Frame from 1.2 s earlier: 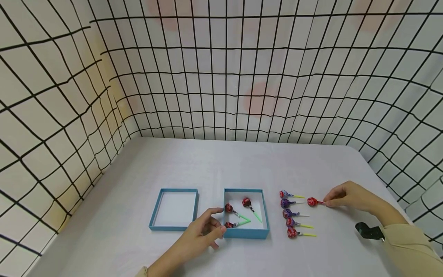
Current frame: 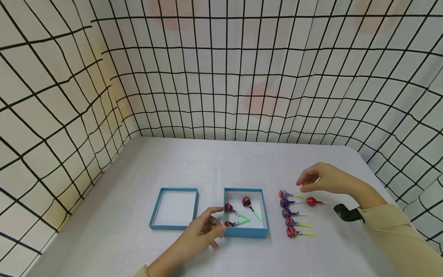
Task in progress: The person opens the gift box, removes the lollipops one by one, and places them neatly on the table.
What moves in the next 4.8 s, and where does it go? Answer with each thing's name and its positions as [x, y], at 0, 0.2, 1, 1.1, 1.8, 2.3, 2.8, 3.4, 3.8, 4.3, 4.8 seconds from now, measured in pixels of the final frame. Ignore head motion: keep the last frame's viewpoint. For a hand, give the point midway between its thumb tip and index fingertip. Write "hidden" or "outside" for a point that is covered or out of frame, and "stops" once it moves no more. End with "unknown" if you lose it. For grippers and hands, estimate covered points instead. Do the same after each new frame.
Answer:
red lollipop with green stick: [231, 225] [231, 225] [231, 225] [231, 225] [231, 225] [230, 225] [231, 224] [231, 222] [231, 217] [233, 207] [246, 197]
right hand: [301, 189] [288, 188] [251, 207] [249, 209] [243, 222] [243, 223] [244, 224] [245, 220] [246, 215] [250, 208] [262, 199]

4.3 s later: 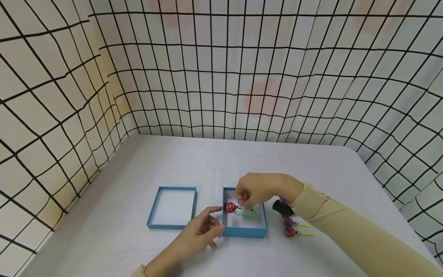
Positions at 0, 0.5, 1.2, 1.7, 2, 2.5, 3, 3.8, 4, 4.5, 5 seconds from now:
red lollipop with green stick: [232, 207] [245, 197] [265, 188] [280, 186] [291, 189] [302, 194] [313, 203] [316, 212] stops
right hand: [249, 208] [261, 199] [279, 194] [294, 192] [303, 195] [314, 200] [326, 207] [330, 213] stops

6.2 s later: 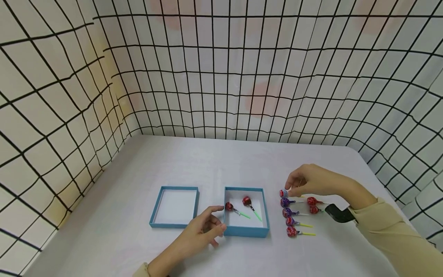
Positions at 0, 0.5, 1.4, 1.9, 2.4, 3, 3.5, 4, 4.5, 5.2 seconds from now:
red lollipop with green stick: [230, 208] [230, 208] [230, 208] [230, 208] [232, 206] [232, 206] [233, 208] [233, 205] [236, 200] [250, 195]
right hand: [289, 194] [267, 194] [247, 204] [244, 208] [243, 212] [244, 212] [247, 211] [248, 207] [252, 203] [267, 198]

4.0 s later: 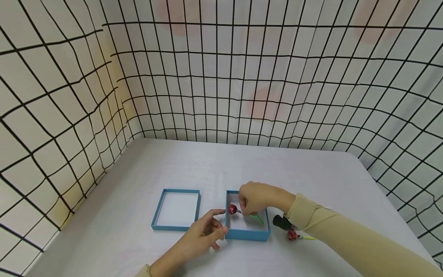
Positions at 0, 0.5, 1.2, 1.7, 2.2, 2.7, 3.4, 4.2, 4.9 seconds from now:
red lollipop with green stick: [234, 209] [237, 205] [251, 199] [263, 197] [278, 199] [294, 202] [309, 212] [320, 225] [319, 223]
right hand: [249, 212] [253, 208] [268, 203] [279, 202] [292, 204] [309, 208] [324, 216] [334, 227] [331, 223]

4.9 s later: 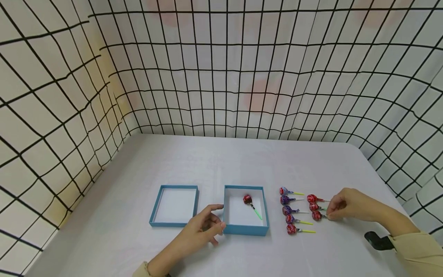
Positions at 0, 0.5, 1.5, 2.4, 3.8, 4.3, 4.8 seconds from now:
dark red lollipop with green stick: [248, 201] [248, 201] [248, 201] [248, 201] [238, 203] stops
right hand: [331, 215] [327, 209] [282, 195] [256, 196] [243, 207] [242, 207] [243, 213]

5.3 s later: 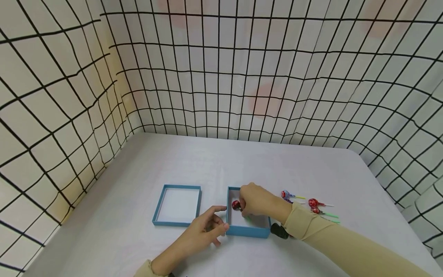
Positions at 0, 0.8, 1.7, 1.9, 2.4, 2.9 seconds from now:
dark red lollipop with green stick: [237, 205] [236, 209] [259, 197] [274, 197] [309, 212] [322, 226]
right hand: [246, 214] [248, 210] [271, 200] [285, 201] [319, 215] [332, 227]

